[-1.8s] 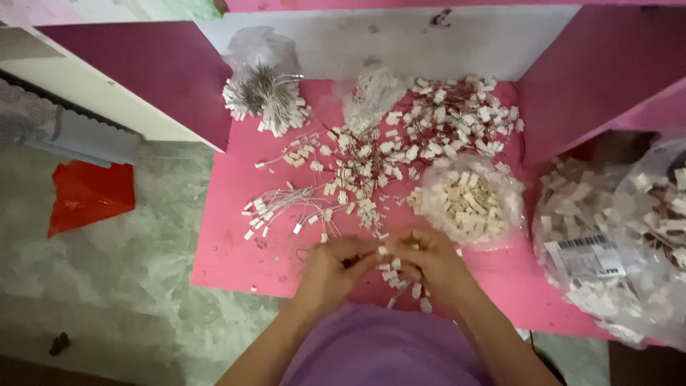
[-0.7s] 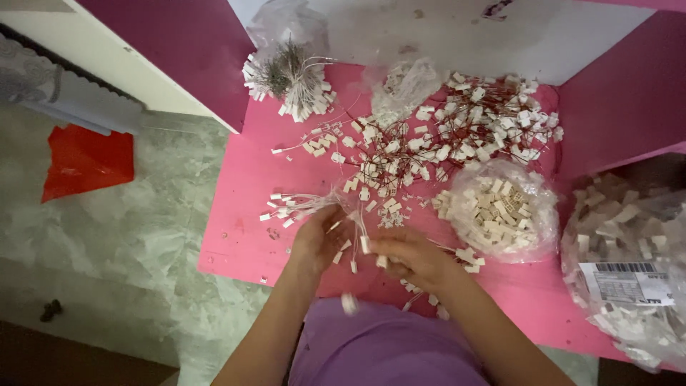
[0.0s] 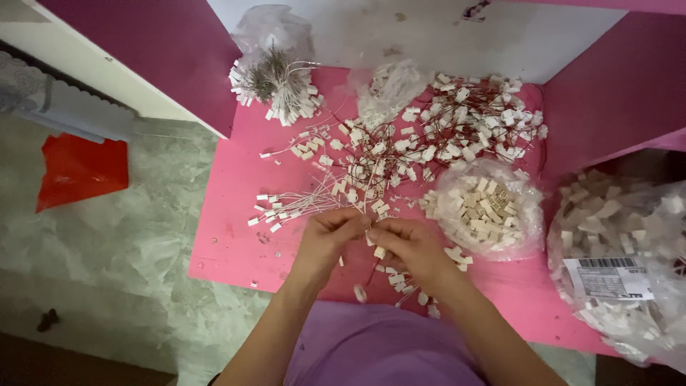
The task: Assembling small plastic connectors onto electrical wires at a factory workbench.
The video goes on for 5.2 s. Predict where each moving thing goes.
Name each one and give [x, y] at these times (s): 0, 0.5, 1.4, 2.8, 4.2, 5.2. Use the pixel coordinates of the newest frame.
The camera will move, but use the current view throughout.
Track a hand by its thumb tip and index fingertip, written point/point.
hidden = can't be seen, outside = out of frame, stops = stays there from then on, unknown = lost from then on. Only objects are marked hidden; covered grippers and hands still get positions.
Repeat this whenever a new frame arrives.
cream connector with red wire: [379, 253] [398, 252] [416, 241] [413, 235] [405, 230] [400, 234]
white wire with white plug: [367, 222] [360, 229] [363, 271] [328, 293] [336, 291] hidden
left hand: [364, 220]/[370, 223] [356, 196]/[369, 195] [388, 243]/[402, 249] [388, 249]/[384, 260] [386, 242]/[385, 255] [385, 240]/[386, 252]
right hand: [375, 234]/[367, 240] [391, 232]/[382, 229] [412, 218]/[404, 219] [424, 213]/[410, 228] [411, 217]/[405, 215] [408, 223]/[400, 219]

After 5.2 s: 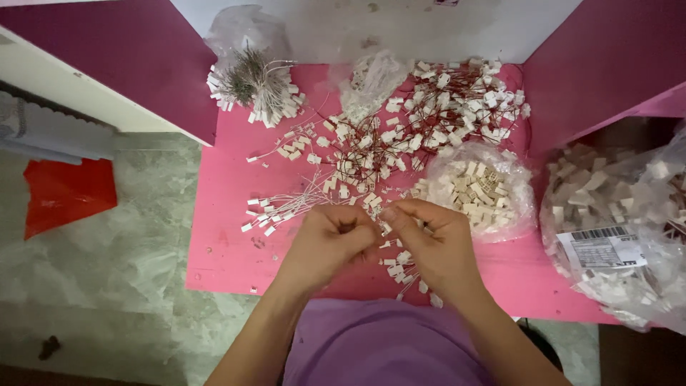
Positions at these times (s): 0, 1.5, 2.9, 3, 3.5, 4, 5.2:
white wire with white plug: hidden [361, 241] hidden hidden hidden [373, 230] hidden
left hand: [370, 234]/[372, 245] [379, 234]/[373, 236] [377, 230]/[369, 235] [376, 229]/[370, 235] [378, 231]/[372, 237] [380, 228]/[377, 219] [376, 220]/[373, 217]
right hand: [391, 214]/[384, 211] [393, 210]/[385, 219] [395, 212]/[385, 221] [393, 214]/[384, 221] [393, 214]/[385, 222] [406, 206]/[399, 212] [394, 213]/[386, 209]

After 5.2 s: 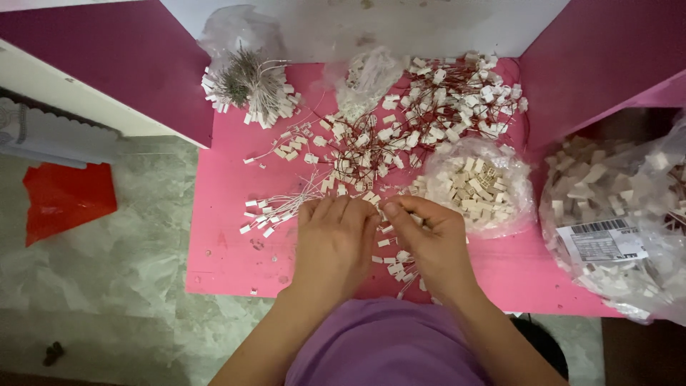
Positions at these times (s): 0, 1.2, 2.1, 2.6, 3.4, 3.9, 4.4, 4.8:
cream connector with red wire: [384, 216] [395, 232] [395, 230] [392, 214] [397, 220] [393, 226] [395, 222] [396, 220]
white wire with white plug: hidden [377, 261] [374, 262] [372, 218] [377, 227] [379, 235] [378, 231] [377, 228]
left hand: [373, 217]/[370, 215] [385, 216]/[383, 212] [382, 209]/[384, 205] [382, 217]/[386, 203] [392, 226]/[392, 211] [393, 235]/[391, 220] [392, 229]/[385, 221] [395, 226]/[385, 223]
right hand: [392, 211]/[384, 206] [395, 217]/[389, 227] [396, 209]/[381, 218] [398, 200]/[391, 198] [409, 212]/[411, 220] [398, 215]/[405, 223] [403, 215]/[408, 220] [406, 217]/[408, 216]

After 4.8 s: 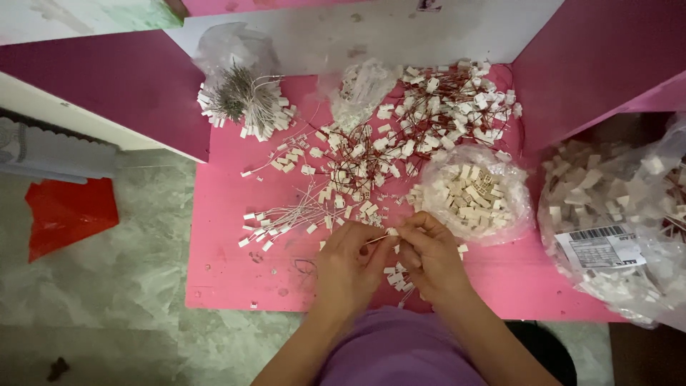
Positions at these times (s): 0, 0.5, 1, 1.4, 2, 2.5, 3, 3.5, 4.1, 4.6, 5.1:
cream connector with red wire: [392, 232] [391, 232] [390, 237] [438, 241] hidden hidden hidden hidden hidden hidden hidden
white wire with white plug: [374, 240] [370, 241] [392, 236] [405, 234] hidden hidden hidden hidden hidden hidden hidden
red wire with white plug: hidden hidden hidden hidden hidden hidden hidden [384, 163] [394, 182] [382, 219] [408, 211]
left hand: [391, 238]/[381, 236] [390, 244]/[378, 223] [384, 245]/[384, 232] [386, 258]/[377, 260] [344, 187]/[345, 173] [382, 185]/[370, 169] [376, 168]/[382, 155] [378, 170]/[380, 152] [386, 176]/[393, 175] [389, 181]/[396, 182] [403, 215]/[407, 209]
right hand: [403, 227]/[405, 226] [403, 223]/[404, 226] [393, 225]/[400, 235] [439, 233]/[440, 236] [425, 219]/[430, 203] [412, 210]/[411, 211] [403, 204]/[402, 208] [392, 164]/[387, 166] [405, 182]/[391, 193] [390, 226]/[383, 232] [426, 197]/[410, 193]

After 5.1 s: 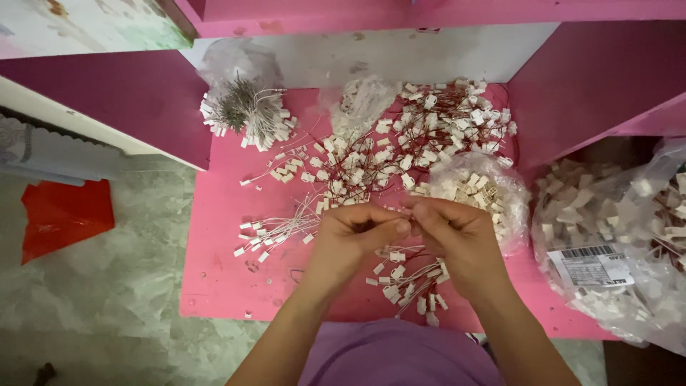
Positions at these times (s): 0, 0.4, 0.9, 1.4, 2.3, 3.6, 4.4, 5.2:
red wire with white plug: [405, 223] [398, 244] [352, 274] [350, 284] [343, 284] [348, 288] [401, 250] [409, 263]
cream plastic connector housing: hidden hidden [400, 234] [401, 248] [399, 249] [391, 252] [425, 240] [424, 255]
left hand: [400, 228]/[404, 222] [394, 242]/[399, 239] [372, 249]/[370, 255] [382, 268]/[377, 271] [373, 262]/[369, 266] [379, 259]/[375, 268] [358, 234]/[360, 232] [374, 252]/[368, 246]
right hand: [422, 210]/[407, 205] [409, 218]/[395, 224] [411, 240]/[396, 220] [412, 230]/[411, 234] [409, 231]/[400, 241] [395, 238]/[385, 244] [428, 227]/[422, 237] [425, 241]/[424, 253]

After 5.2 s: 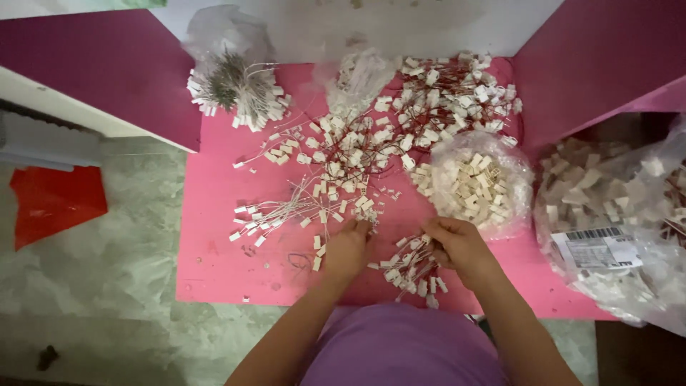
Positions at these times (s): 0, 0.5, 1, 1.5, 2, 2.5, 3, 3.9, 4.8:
red wire with white plug: [411, 247] [399, 262] [392, 248] [392, 245] [391, 242] [391, 239] [378, 260] [374, 263] [394, 286]
cream plastic connector housing: [426, 238] [404, 244] [400, 227] [398, 226] [394, 226] [411, 221] [390, 232] [373, 239] [377, 269]
white wire with white plug: hidden hidden hidden hidden hidden hidden [243, 178] [336, 232] [347, 242]
left hand: [374, 236]/[368, 229] [391, 232]/[392, 225] [393, 238]/[394, 222] [388, 236]/[394, 219] [392, 234]/[393, 221] [241, 204]/[241, 195] [236, 174]/[231, 169] [309, 221]/[312, 226] [293, 196]/[308, 195]
right hand: [427, 224]/[426, 236] [407, 229]/[399, 235] [407, 214]/[408, 219] [406, 214]/[410, 223] [398, 214]/[401, 220] [417, 209]/[413, 213] [390, 214]/[384, 231] [363, 222]/[358, 226] [357, 258]/[347, 258]

